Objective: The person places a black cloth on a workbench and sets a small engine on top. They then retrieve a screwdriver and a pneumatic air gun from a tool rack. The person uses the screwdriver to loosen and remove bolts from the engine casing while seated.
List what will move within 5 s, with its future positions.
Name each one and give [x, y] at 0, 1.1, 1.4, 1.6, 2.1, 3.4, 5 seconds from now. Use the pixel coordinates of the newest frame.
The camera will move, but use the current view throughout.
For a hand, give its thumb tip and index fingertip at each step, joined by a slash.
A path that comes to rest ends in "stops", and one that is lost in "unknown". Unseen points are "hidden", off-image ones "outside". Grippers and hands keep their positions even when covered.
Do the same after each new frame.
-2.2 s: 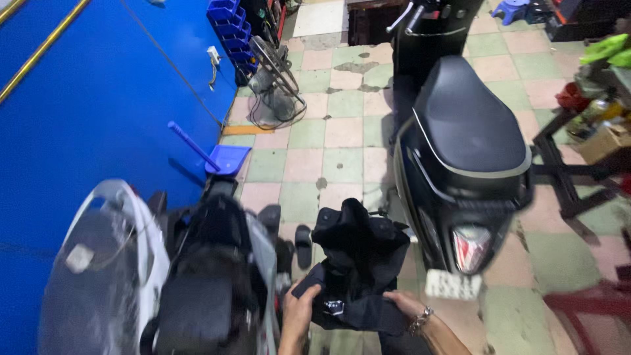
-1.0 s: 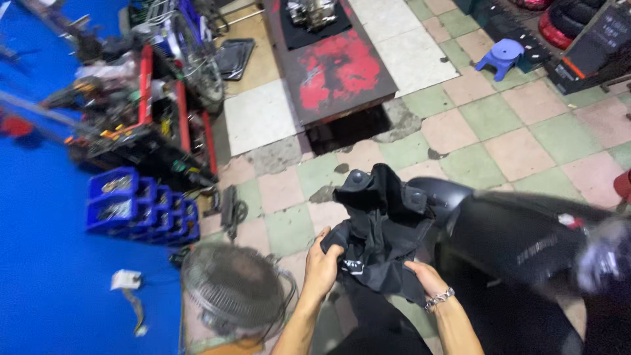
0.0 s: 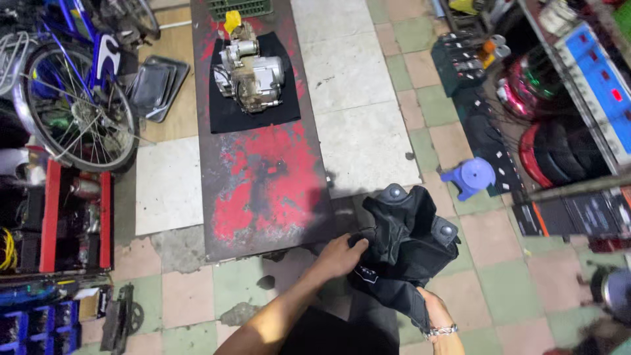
black folding chair: [404, 248] [370, 48] [344, 60] [351, 63] [371, 54] [299, 36] [299, 36]
small silver engine with yellow cover: [248, 73] [248, 73] [248, 73] [248, 73] [248, 73] [250, 89] [276, 90]
black cloth: [254, 95] [254, 95] [254, 95] [254, 95] [254, 95] [254, 95] [260, 79]
left hand: [364, 241]/[355, 240] [381, 81]/[378, 90] [389, 74]/[391, 72] [385, 74]/[389, 77] [403, 74]/[405, 82] [267, 82]/[272, 85] [295, 97]/[296, 95]
right hand: [417, 287]/[409, 293] [416, 36]/[414, 46] [388, 33]/[396, 37] [382, 44]/[390, 55] [400, 19]/[410, 18] [233, 40]/[232, 42] [291, 66]/[292, 73]

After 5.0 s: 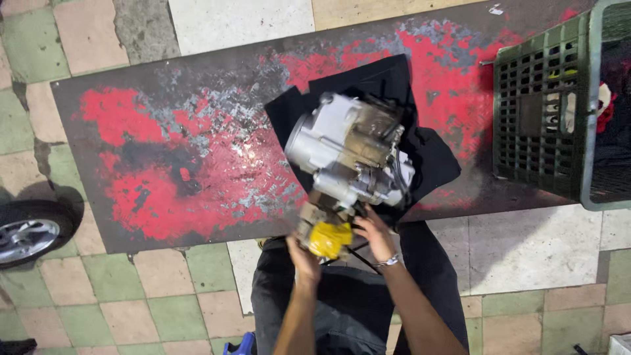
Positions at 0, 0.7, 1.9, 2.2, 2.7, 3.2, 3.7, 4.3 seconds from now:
small silver engine with yellow cover: [347, 166] [376, 184] [389, 172] [346, 129] [346, 129] [346, 129] hidden hidden
black cloth: [363, 143] [367, 170] [383, 170] [325, 124] stops
left hand: [294, 235]/[309, 224] [296, 202]/[268, 205] [293, 235]/[295, 240] [251, 271]/[257, 273] [178, 313]/[175, 315] [39, 301]/[41, 296] outside outside
right hand: [364, 219]/[366, 205] [419, 246]/[416, 244] [470, 199]/[476, 195] [425, 234]/[433, 228] [211, 231]/[213, 231] [97, 230]/[101, 233] outside/[3, 207] outside

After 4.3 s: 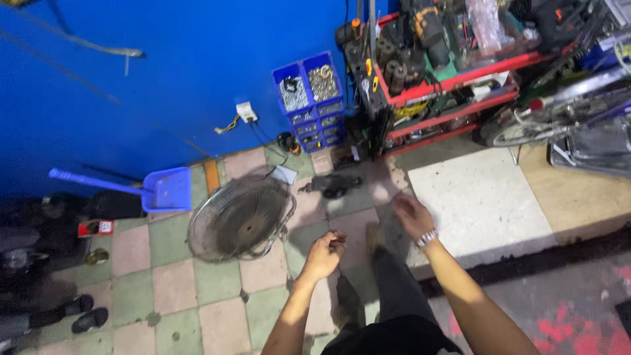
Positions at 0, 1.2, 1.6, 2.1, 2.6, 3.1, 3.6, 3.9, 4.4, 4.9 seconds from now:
yellow-handled screwdriver: [369, 67] [369, 113] [361, 114] [408, 136] [362, 126] [301, 184] hidden hidden hidden [417, 205]
black and orange screwdriver: [356, 26] [356, 26] [356, 26] [351, 30] [311, 61] [290, 155] [265, 153] [296, 168] [371, 186] [424, 199]
orange air hose: hidden hidden hidden hidden hidden hidden outside [197, 16] [236, 99] [264, 88]
left hand: [337, 247]/[342, 235] [335, 186]/[332, 182] [339, 163]/[337, 159] [364, 41]/[360, 28] [326, 90]/[316, 87] [76, 82]/[45, 80] outside [302, 157]/[283, 143] [371, 227]/[376, 215] [393, 188]/[396, 174]
right hand: [399, 209]/[397, 198] [370, 108]/[367, 119] [356, 117]/[358, 140] [404, 151]/[394, 169] [361, 113]/[342, 124] [289, 177]/[296, 178] [271, 166]/[271, 161] [296, 167]/[309, 146] [367, 214]/[372, 207] [400, 201]/[404, 195]

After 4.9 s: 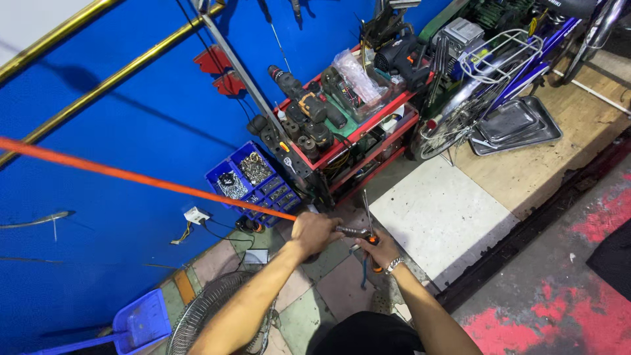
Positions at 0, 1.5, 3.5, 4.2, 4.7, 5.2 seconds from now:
yellow-handled screwdriver: [373, 242] [388, 67] [398, 162] [602, 309] outside outside
black and orange screwdriver: [373, 237] [388, 50] [409, 157] [622, 310] outside outside
orange air hose: [187, 192] [254, 129] [297, 215] [471, 248] outside outside
silver pneumatic air gun: hidden [373, 48] [394, 186] [563, 299] outside outside
left hand: [341, 238]/[339, 222] [368, 106]/[357, 110] [410, 178]/[416, 169] [547, 307]/[546, 289] outside outside
right hand: [358, 242]/[361, 234] [375, 58]/[380, 62] [392, 174]/[387, 180] [568, 290]/[576, 303] outside outside

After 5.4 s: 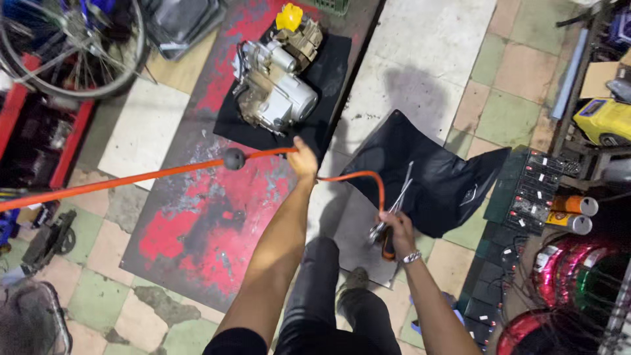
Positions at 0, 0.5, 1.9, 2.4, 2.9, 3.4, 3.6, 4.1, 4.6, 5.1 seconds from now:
yellow-handled screwdriver: [396, 212] hidden hidden hidden hidden [252, 119] [246, 126] stops
black and orange screwdriver: [391, 225] [409, 142] [441, 6] [434, 52] [316, 123] [261, 124] [254, 129] stops
orange air hose: [281, 152] [346, 118] [380, 98] [387, 128] [295, 213] [271, 222] [251, 225] [255, 227] [260, 233] [259, 224]
silver pneumatic air gun: [381, 229] [392, 153] [446, 22] [446, 59] [358, 102] [278, 142] [267, 146] [259, 146] [256, 139] [252, 124]
left hand: [297, 137]/[305, 149] [375, 112]/[373, 122] [397, 100]/[401, 106] [408, 130]/[415, 133] [261, 220]/[269, 222] [234, 234]/[225, 248] [223, 186]/[213, 192] [249, 160]/[244, 161] [238, 134]/[227, 132] [241, 149]/[231, 150]
right hand: [384, 213]/[379, 219] [418, 153]/[412, 160] [439, 28]/[445, 29] [445, 74]/[446, 66] [340, 150]/[321, 143] [270, 144]/[274, 137] [264, 141]/[262, 136] [267, 136]/[253, 123] [269, 142]/[252, 134] [246, 119]/[249, 131]

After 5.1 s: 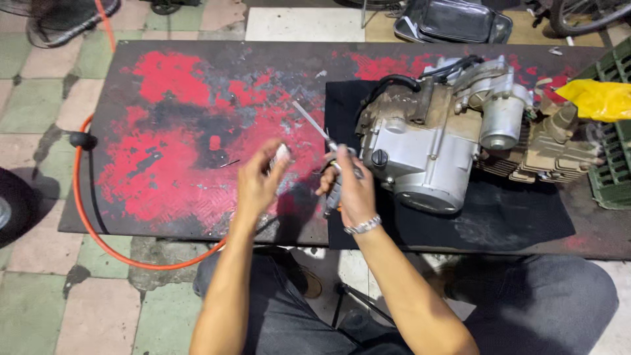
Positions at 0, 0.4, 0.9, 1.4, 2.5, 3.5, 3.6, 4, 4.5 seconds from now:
small silver engine with yellow cover: [468, 133] [468, 133] [468, 133] [468, 133] [468, 133] [509, 116] [503, 124] [498, 125] [472, 134]
black cloth: [449, 170] [449, 170] [449, 170] [449, 170] [449, 170] [449, 170] [449, 170] [449, 170] [470, 179]
yellow-handled screwdriver: [332, 167] [332, 167] [332, 167] hidden [342, 134] [324, 116] stops
black and orange screwdriver: [329, 174] [329, 174] [329, 174] hidden [340, 143] [341, 119] stops
orange air hose: [123, 258] [108, 240] [121, 234] [128, 243] [155, 207] stops
silver pneumatic air gun: [337, 163] [368, 162] [374, 167] [331, 144] [307, 128] stops
left hand: [287, 157]/[280, 140] [313, 224]/[308, 203] [333, 227]/[326, 216] [306, 186]/[301, 179] [352, 151]/[335, 129] [400, 66]/[402, 62] [397, 82]/[395, 78] [395, 89]/[396, 77] [360, 138]/[352, 137]
right hand: [344, 148]/[325, 160] [397, 142]/[348, 135] [400, 151]/[357, 150] [337, 162]/[334, 161] [432, 208]/[449, 184] [433, 180]/[473, 194] [434, 183]/[472, 204] [437, 184]/[472, 204] [499, 186]/[508, 169]

